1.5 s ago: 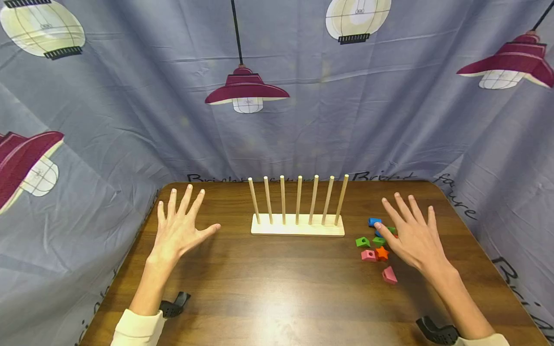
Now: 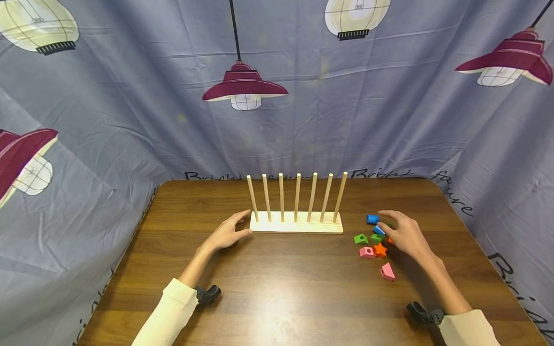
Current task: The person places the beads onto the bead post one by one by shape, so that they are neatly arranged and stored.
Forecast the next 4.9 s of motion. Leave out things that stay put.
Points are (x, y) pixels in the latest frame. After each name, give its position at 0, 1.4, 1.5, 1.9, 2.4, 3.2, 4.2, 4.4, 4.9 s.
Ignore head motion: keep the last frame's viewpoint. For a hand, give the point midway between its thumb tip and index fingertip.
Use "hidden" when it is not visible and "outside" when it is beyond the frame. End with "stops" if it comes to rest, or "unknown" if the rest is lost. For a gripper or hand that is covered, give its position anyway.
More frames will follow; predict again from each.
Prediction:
blue cylinder bead: (373, 219) (371, 215) (369, 212) (354, 196) (313, 180) (254, 169) (249, 186) (253, 200) (257, 214)
right hand: (385, 219) (374, 215) (372, 212) (359, 198) (318, 184) (258, 170) (253, 188) (256, 200) (259, 215)

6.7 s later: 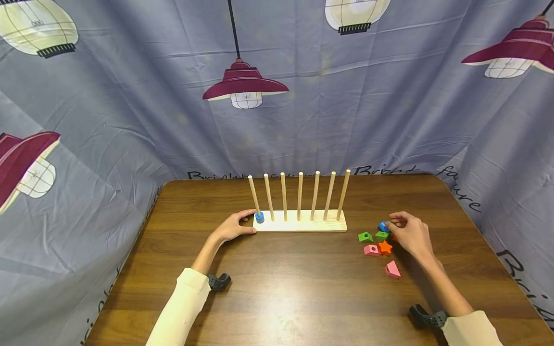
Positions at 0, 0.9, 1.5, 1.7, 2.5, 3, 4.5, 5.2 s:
blue cylinder bead: (384, 227) (384, 226) (378, 216) (367, 211) (313, 188) (266, 172) (254, 196) (258, 211)
right hand: (395, 220) (386, 223) (381, 213) (371, 209) (317, 189) (269, 173) (259, 193) (263, 212)

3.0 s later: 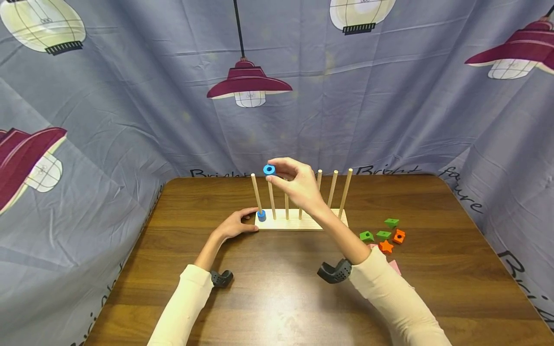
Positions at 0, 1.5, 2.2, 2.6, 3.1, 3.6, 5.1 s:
blue cylinder bead: (269, 170) (257, 194) (260, 209) stops
green parallelogram bead: (392, 223) (392, 223) (392, 223) (392, 223) (392, 223) (392, 223) (365, 199)
right hand: (273, 171) (261, 192) (265, 210) (277, 217) (340, 216) (400, 218) (367, 198)

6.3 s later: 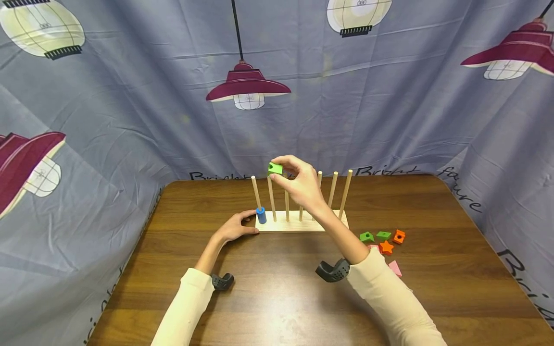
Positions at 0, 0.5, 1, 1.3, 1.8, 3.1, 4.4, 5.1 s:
green parallelogram bead: (275, 169) (269, 174) (271, 192) (274, 210) (275, 220) stops
green parallelogram bead: (366, 236) (366, 236) (366, 236) (366, 236) (366, 236) (366, 236) (335, 212) (287, 178)
right hand: (276, 170) (271, 173) (275, 192) (278, 209) (285, 215) (376, 232) (343, 213) (293, 180)

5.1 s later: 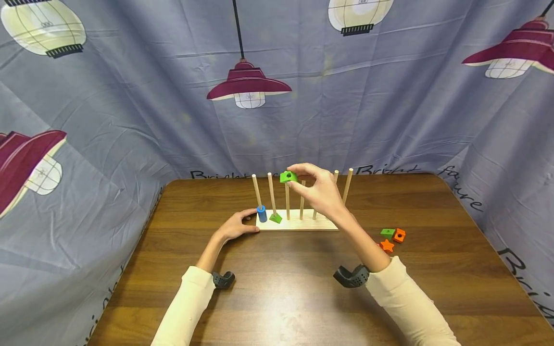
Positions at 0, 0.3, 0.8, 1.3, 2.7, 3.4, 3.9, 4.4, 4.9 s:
green parallelogram bead: (287, 177) (272, 172) (271, 178) (272, 195) (276, 215) stops
green parallelogram bead: (388, 233) (388, 233) (388, 233) (388, 233) (388, 233) (388, 231) (389, 229) (383, 220) (364, 209)
right hand: (293, 178) (276, 172) (274, 176) (277, 194) (352, 218) (396, 229) (392, 232) (386, 222) (366, 211)

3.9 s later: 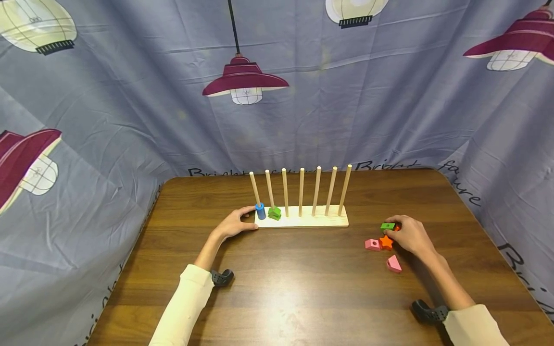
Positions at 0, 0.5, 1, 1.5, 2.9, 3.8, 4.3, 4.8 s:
green parallelogram bead: (388, 226) (382, 217) (363, 207) (317, 191) (268, 172) (273, 207) stops
right hand: (391, 228) (385, 218) (365, 207) (320, 192) (271, 172) (289, 215) (348, 243) (395, 258)

